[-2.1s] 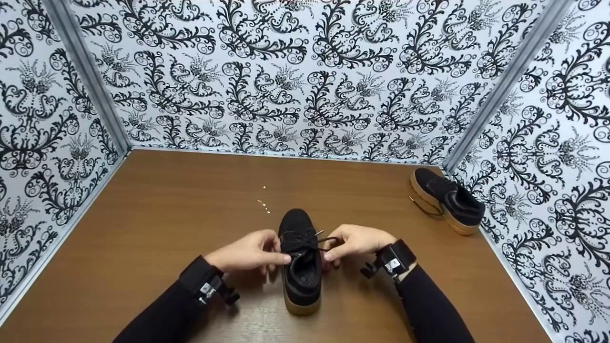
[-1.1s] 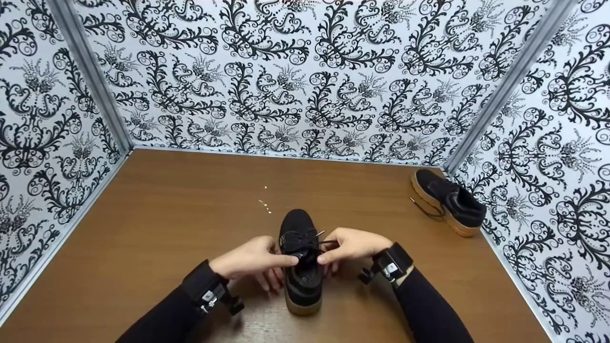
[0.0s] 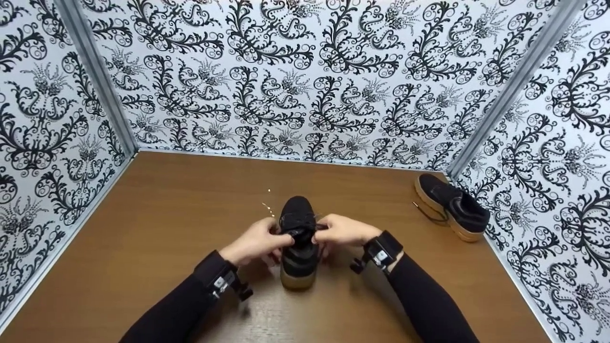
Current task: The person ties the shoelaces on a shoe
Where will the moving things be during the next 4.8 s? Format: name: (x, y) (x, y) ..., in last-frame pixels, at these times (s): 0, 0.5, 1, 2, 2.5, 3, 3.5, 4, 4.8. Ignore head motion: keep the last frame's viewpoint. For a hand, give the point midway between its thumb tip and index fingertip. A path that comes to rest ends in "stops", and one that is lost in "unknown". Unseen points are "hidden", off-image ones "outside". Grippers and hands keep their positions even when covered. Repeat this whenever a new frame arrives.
black sneaker with tan sole: (298, 242) (288, 207) (279, 192) (276, 190) (276, 190) (281, 190) stops
left hand: (290, 243) (282, 205) (277, 190) (273, 187) (270, 185) (265, 172) (303, 172) (344, 192) (360, 207)
right hand: (314, 246) (303, 210) (298, 193) (295, 191) (296, 193) (324, 191) (369, 190) (406, 191) (465, 197)

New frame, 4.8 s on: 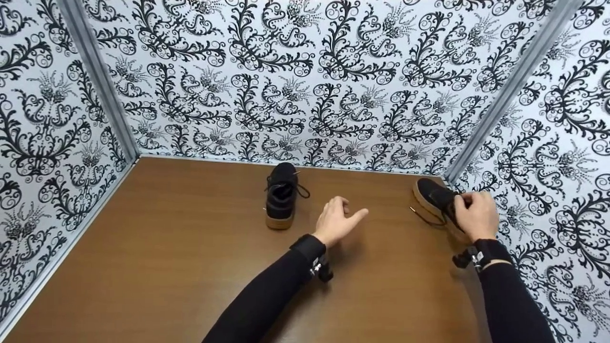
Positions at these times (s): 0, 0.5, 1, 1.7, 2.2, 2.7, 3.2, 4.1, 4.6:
black sneaker with tan sole: (444, 205) (452, 211) (450, 210) (450, 212) (443, 212) (426, 214) (411, 214) (360, 224) (340, 236)
black shoelace: (429, 221) (428, 220) (428, 221) (425, 221) (417, 219) (402, 216) (379, 211) (362, 206) (342, 217)
left hand: (359, 210) (363, 215) (367, 220) (374, 222) (374, 222) (386, 216) (414, 224) (359, 224) (334, 232)
right hand: (463, 200) (481, 210) (479, 218) (475, 219) (467, 217) (450, 213) (432, 218) (385, 231) (365, 245)

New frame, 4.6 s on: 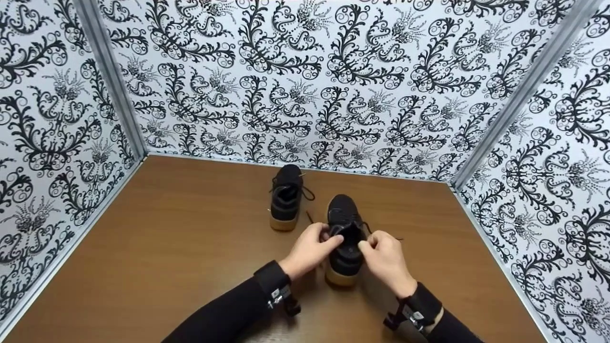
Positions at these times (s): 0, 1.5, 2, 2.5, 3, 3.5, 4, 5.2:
black sneaker with tan sole: (344, 240) (320, 267) stops
black shoelace: (346, 220) (320, 243) stops
left hand: (338, 236) (311, 265) (309, 260) (317, 256) (313, 259) (303, 252) (287, 231) (250, 211)
right hand: (369, 249) (345, 274) (338, 264) (334, 252) (334, 258) (340, 254) (354, 241) (390, 224)

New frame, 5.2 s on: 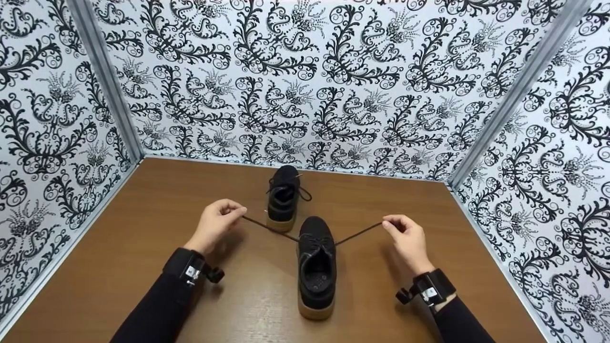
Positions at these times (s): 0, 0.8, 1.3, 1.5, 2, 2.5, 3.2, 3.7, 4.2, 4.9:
left hand: (247, 212) (242, 221) (250, 224) (271, 237) (300, 256) (312, 252) (318, 250) (317, 236) (316, 220) (318, 215)
right hand: (387, 223) (391, 227) (377, 231) (360, 242) (340, 255) (335, 252) (330, 250) (332, 236) (339, 220) (347, 213)

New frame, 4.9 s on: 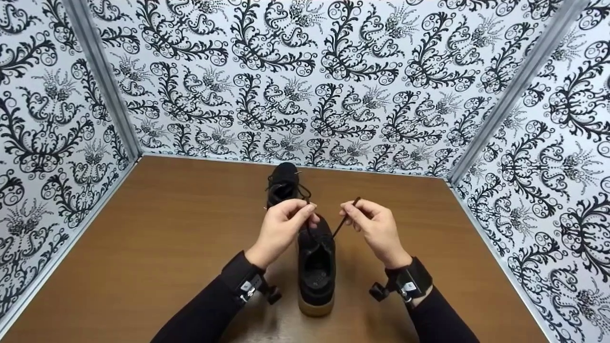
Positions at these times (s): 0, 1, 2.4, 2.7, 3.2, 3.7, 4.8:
black shoelace: (320, 239) (319, 239) (318, 239) (319, 239) (320, 239) (338, 227) (340, 216)
left hand: (317, 212) (288, 188) (286, 184) (293, 183) (315, 194) (330, 210) (340, 221)
right hand: (346, 210) (370, 197) (376, 188) (369, 184) (366, 185) (360, 189) (356, 187)

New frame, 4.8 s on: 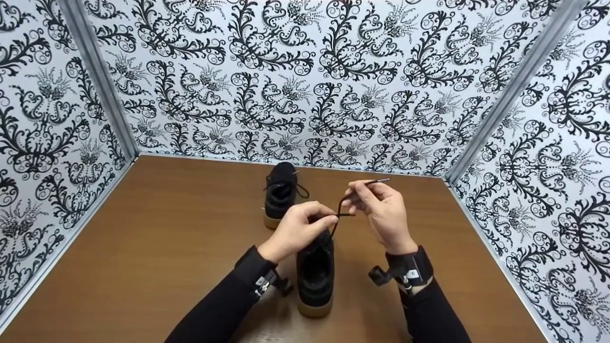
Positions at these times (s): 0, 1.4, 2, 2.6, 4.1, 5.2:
black shoelace: (338, 216) (338, 217) (336, 214) (337, 216) (336, 209) (332, 202)
left hand: (339, 221) (342, 226) (339, 222) (337, 221) (334, 217) (327, 212)
right hand: (355, 188) (354, 187) (367, 175) (353, 201) (370, 202) (356, 217)

